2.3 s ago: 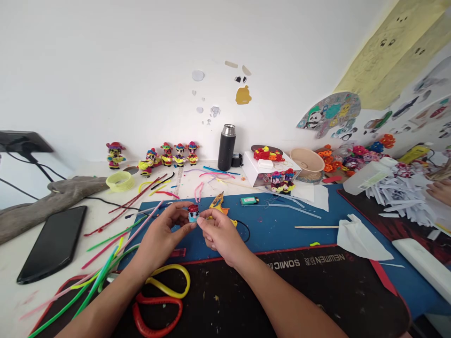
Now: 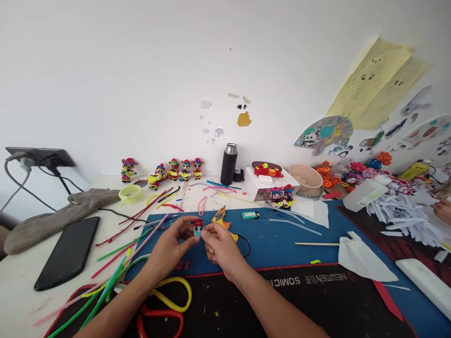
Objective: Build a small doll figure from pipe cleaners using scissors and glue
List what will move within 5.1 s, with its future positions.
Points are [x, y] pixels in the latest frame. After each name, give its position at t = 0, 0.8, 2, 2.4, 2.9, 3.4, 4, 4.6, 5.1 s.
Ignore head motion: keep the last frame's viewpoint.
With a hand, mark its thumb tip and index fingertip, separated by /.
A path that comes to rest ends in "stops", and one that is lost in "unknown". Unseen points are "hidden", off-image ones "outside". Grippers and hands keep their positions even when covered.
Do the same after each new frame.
small blue pipe-cleaner doll with red hat: [197, 227] [197, 228] [197, 228] [197, 228] [199, 229] [195, 232] [195, 233] [193, 236] [191, 237]
bunch of long green, pink and yellow pipe cleaners: [116, 271] [116, 271] [116, 271] [116, 271] [116, 271] [110, 281] [100, 263] [113, 263] [111, 252]
left hand: [200, 235]/[199, 221] [200, 235]/[198, 221] [200, 235]/[198, 221] [199, 235]/[198, 220] [197, 237]/[198, 212] [121, 265]/[112, 264] [114, 256]/[111, 260] [132, 262]/[125, 250] [122, 250]/[119, 257]
right hand: [199, 230]/[205, 234] [198, 232]/[204, 233] [197, 233]/[204, 234] [197, 232]/[204, 233] [196, 233]/[203, 237] [194, 236]/[202, 240] [192, 238]/[200, 241] [191, 240]/[198, 243] [189, 243]/[195, 244]

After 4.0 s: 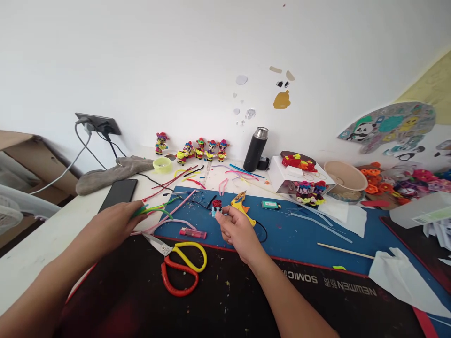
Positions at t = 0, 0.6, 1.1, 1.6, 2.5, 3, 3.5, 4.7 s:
small blue pipe-cleaner doll with red hat: [216, 207] [214, 209] [212, 211] [211, 211] [206, 216] [204, 219] [203, 222] [201, 225]
bunch of long green, pink and yellow pipe cleaners: [137, 214] [146, 217] [146, 207] [186, 172] [224, 165] [228, 162] [229, 172] [241, 173]
left hand: [147, 211]/[145, 214] [160, 220]/[155, 209] [154, 208]/[150, 213] [194, 174]/[188, 177] [227, 161]/[226, 165] [227, 148]/[229, 148] [227, 173]/[226, 166] [225, 168]/[227, 168]
right hand: [214, 211]/[220, 216] [213, 213]/[218, 217] [210, 215]/[214, 218] [208, 216]/[212, 218] [203, 222]/[206, 220] [202, 226]/[205, 222] [202, 229]/[204, 225] [202, 233]/[203, 227]

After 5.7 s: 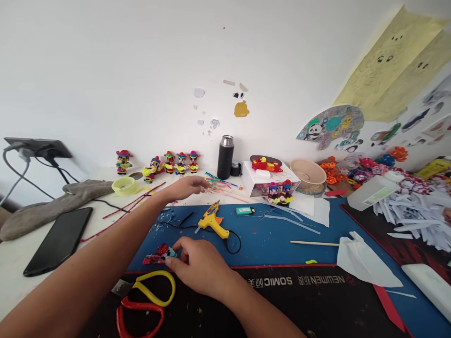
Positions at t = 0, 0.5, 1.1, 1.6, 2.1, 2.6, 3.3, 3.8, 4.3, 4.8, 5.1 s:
small blue pipe-cleaner doll with red hat: [166, 253] [166, 254] [164, 255] [165, 256] [163, 260] [162, 260] [160, 263] stops
short red pipe cleaner piece: hidden [166, 200] [173, 191] [178, 194] [174, 191] [181, 203] stops
short black pipe cleaner piece: hidden [170, 194] [170, 194] [170, 194] [170, 194] [170, 194] [170, 194] [170, 194] [170, 197] [185, 176] [183, 183]
left hand: [203, 191]/[210, 188] [163, 194]/[166, 194] [169, 193]/[169, 195] [172, 194]/[172, 196] [168, 190]/[168, 192] [175, 191]/[175, 191] [170, 190]/[170, 193] [182, 183]/[183, 185] [166, 199]/[166, 198] [181, 176]/[183, 176] [179, 187]/[180, 182]
right hand: [166, 262]/[170, 254] [167, 263]/[170, 255] [166, 264]/[169, 256] [166, 266]/[170, 255] [166, 267]/[168, 257] [165, 268]/[167, 259] stops

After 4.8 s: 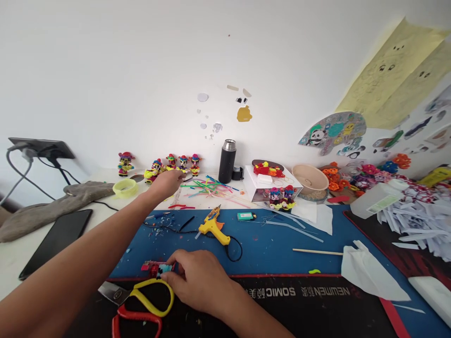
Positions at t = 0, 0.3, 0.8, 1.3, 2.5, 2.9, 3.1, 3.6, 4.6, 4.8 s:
small blue pipe-cleaner doll with red hat: [159, 270] [156, 270] [169, 242] [186, 223] [179, 218] [179, 218] stops
left hand: [182, 179]/[184, 179] [180, 191]/[181, 185] [169, 204]/[171, 197] [175, 223]/[181, 206] [179, 226]/[182, 209] [179, 226]/[183, 209] [179, 227]/[183, 208] [178, 229]/[185, 211] stops
right hand: [162, 277]/[166, 267] [160, 277]/[162, 266] [171, 247]/[174, 242] [188, 225]/[191, 229] [183, 218]/[185, 224] [182, 219]/[186, 225] [183, 218]/[186, 225] [183, 218]/[187, 226] [180, 221]/[187, 225] [180, 221]/[188, 225]

